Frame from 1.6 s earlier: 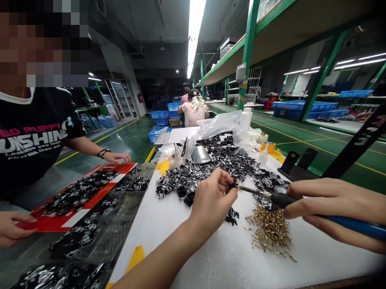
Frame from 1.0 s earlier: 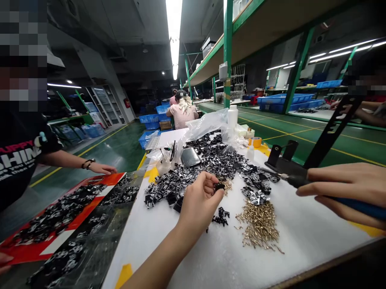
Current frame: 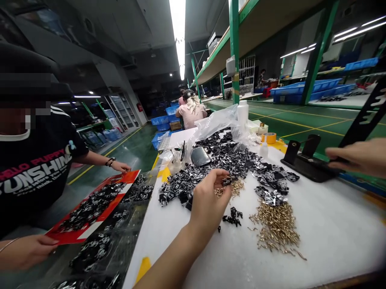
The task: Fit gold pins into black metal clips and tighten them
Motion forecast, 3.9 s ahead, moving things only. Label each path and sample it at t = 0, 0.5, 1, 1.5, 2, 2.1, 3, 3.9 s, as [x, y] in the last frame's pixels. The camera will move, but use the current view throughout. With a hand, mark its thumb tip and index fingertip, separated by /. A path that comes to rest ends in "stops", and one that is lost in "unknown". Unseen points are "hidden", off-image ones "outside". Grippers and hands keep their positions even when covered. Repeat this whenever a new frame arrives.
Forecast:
blue-handled soldering iron: [353, 177] [359, 170] hidden hidden hidden hidden hidden hidden
black metal clip: [227, 181] [235, 185] [231, 180] [216, 176] [223, 184] [224, 185] [229, 180] [228, 185]
left hand: [228, 187]/[230, 178] [230, 193]/[239, 191] [240, 187]/[234, 174] [220, 179]/[218, 173] [228, 183]/[224, 178] [230, 184]/[226, 180] [231, 186]/[228, 179] [234, 188]/[233, 185]
right hand: [322, 158]/[332, 163] [233, 174]/[235, 184] [236, 178]/[235, 177] [231, 222]/[224, 227] [238, 225]/[228, 232] [239, 226]/[227, 232] [237, 185]/[237, 183] [234, 185]/[233, 185]

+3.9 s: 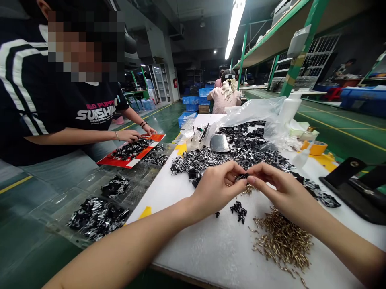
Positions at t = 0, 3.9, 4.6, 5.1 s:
blue-handled soldering iron: hidden hidden [384, 256] outside
black metal clip: [242, 177] [252, 186] [252, 187] [251, 181]
left hand: [248, 182]/[248, 179] [250, 194]/[232, 189] [253, 195]/[229, 190] [256, 186]/[227, 183]

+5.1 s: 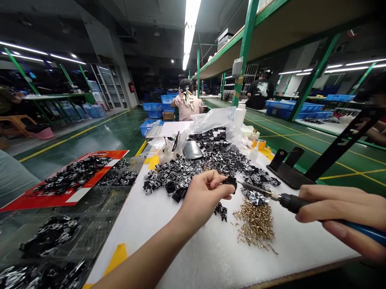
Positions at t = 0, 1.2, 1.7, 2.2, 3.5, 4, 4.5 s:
blue-handled soldering iron: [314, 212] [353, 189] hidden hidden hidden hidden hidden
black metal clip: [230, 184] [220, 176] [219, 183] [213, 182] hidden hidden hidden
left hand: [234, 187]/[212, 191] [225, 180]/[209, 180] [225, 184]/[211, 183] [218, 185]/[207, 182] [93, 223]/[90, 220] [123, 190]/[121, 191] [228, 181]/[234, 178]
right hand: [327, 221]/[301, 222] [354, 187]/[322, 186] unknown

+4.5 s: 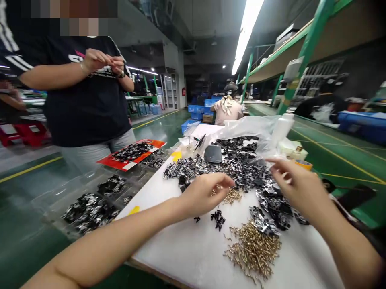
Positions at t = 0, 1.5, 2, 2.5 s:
right hand: [270, 176]/[265, 174] [228, 189]/[226, 183] unknown

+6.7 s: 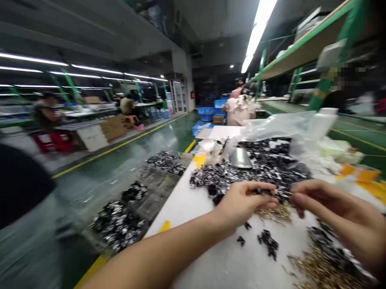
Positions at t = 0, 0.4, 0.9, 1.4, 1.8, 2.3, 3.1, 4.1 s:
black metal clip: [269, 193] [274, 190] [275, 192] [283, 193] [287, 196] [292, 198] [284, 186] [298, 192]
small gold pin: [290, 193] [284, 194] [280, 194] hidden hidden hidden hidden hidden
left hand: [281, 199]/[282, 189] [284, 196]/[274, 187] [288, 204]/[278, 193] [284, 188]/[293, 195] [283, 192]/[293, 192] [289, 196]/[297, 196] [291, 189]/[283, 183] [285, 200]/[302, 199]
right hand: [299, 201]/[295, 196] [293, 198]/[289, 199] [292, 203]/[283, 202] [302, 199]/[289, 199] [298, 195]/[294, 195] [299, 195]/[295, 194] [293, 208]/[289, 189] [309, 206]/[306, 205]

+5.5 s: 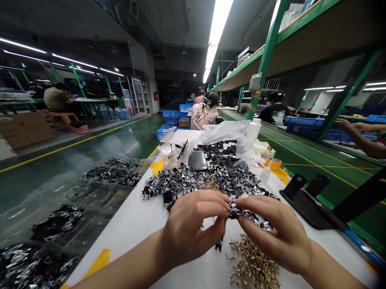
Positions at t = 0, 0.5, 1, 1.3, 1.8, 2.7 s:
black metal clip: [233, 208] [234, 211] [236, 208] [233, 200] [231, 198] [226, 197]
left hand: [223, 218]/[232, 221] [226, 220]/[233, 223] [223, 216]/[232, 221] [221, 214]/[231, 213] [221, 208]/[230, 207] [219, 204]/[230, 195]
right hand: [247, 215]/[238, 210] [248, 216]/[236, 224] [252, 220]/[243, 227] [247, 210]/[239, 211] [244, 207]/[235, 207] [236, 206]/[228, 203]

